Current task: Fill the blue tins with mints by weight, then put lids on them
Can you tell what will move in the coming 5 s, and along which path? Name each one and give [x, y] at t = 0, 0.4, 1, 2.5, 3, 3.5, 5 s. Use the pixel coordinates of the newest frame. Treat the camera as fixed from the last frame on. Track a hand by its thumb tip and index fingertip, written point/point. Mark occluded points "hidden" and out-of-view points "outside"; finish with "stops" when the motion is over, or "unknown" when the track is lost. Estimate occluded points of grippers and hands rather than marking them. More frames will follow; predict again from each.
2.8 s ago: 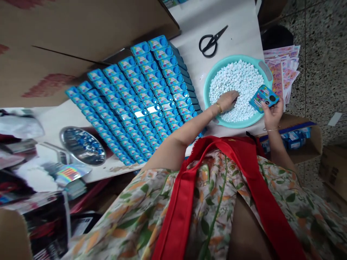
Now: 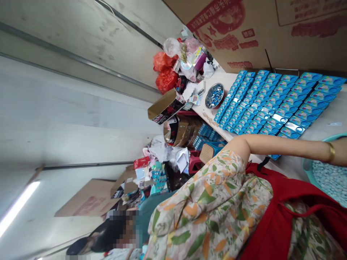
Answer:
blue mint tin: hidden outside outside outside outside outside [218, 135]
narrow metal scoop: hidden hidden outside [346, 179] outside hidden hidden

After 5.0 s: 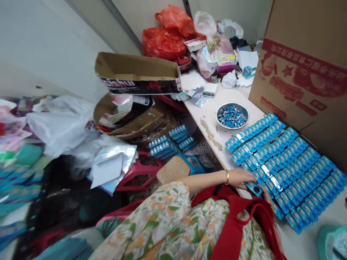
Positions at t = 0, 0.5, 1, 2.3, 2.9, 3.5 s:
blue mint tin: [253, 189] hidden hidden [228, 107] [211, 110] [213, 96]
white digital scale: [209, 90] [209, 90] [207, 88] [214, 100] stops
left hand: [251, 193]/[256, 186] [215, 106]/[216, 105] [205, 98]/[208, 95] [212, 91]/[214, 91] [207, 100]/[210, 101] [210, 93]/[212, 91]

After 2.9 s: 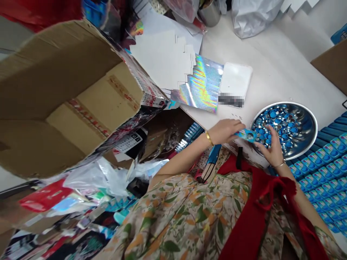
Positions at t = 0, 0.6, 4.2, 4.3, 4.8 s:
blue mint tin: [246, 135] [233, 78] [237, 77] stops
left hand: [240, 135]/[244, 129] [230, 84]/[232, 74] [258, 167]/[255, 160] [250, 160]/[247, 155] [221, 137]/[223, 133]
right hand: [257, 142]/[267, 126] [266, 141]/[277, 129] outside outside [254, 103]/[261, 103]

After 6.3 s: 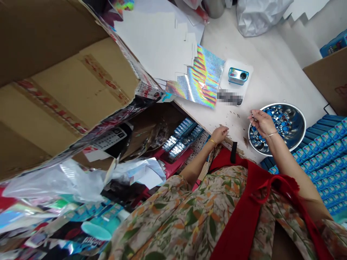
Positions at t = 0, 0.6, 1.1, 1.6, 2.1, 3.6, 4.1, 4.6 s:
small handful of white mints: [253, 118] [246, 78] [253, 106] [247, 115] [250, 119] [243, 76] [257, 117] [253, 121]
left hand: [227, 132]/[229, 130] [224, 130]/[226, 129] [224, 130]/[226, 130] [227, 120]/[226, 116] [233, 84]/[235, 67] [215, 84]/[214, 78] [218, 86]/[217, 72] [227, 82]/[231, 63]
right hand: [249, 110]/[250, 112] [244, 72]/[244, 79] [250, 100]/[252, 102] [244, 108]/[246, 111] [246, 115]/[247, 117] [241, 71]/[242, 79] [253, 111]/[252, 110] [250, 116]/[248, 117]

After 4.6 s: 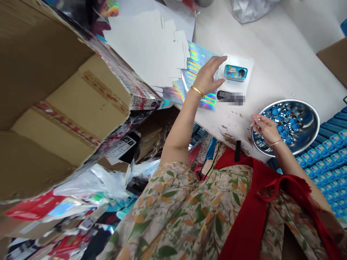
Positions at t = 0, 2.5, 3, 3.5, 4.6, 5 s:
blue mint tin: [236, 72] [329, 232] [326, 226] [325, 230] [263, 166] [262, 159]
left hand: [225, 81]/[228, 58] [311, 217]/[310, 207] [310, 212]/[310, 203] [309, 218]/[309, 209] [272, 133]/[272, 131] [267, 146]/[268, 142]

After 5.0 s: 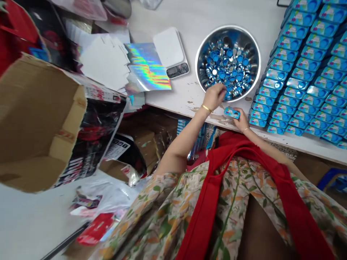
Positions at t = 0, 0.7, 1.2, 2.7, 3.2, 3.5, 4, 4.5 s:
blue mint tin: [232, 113] [233, 117] [244, 136] hidden hidden hidden hidden hidden
steel bowl of lids: [228, 64] [228, 64] [228, 64] [229, 67] [197, 24] outside [186, 0] [217, 23]
small round blue lid: [224, 90] [231, 116] hidden hidden hidden hidden hidden hidden
left hand: [225, 93]/[227, 91] [234, 116]/[230, 112] [246, 134]/[239, 128] [228, 94]/[227, 99] [195, 63]/[192, 61] [149, 16]/[147, 14] [183, 39]/[180, 38] [171, 66]/[175, 73]
right hand: [234, 118]/[233, 111] [232, 120]/[231, 115] [253, 135]/[252, 133] [320, 150]/[323, 148] unknown

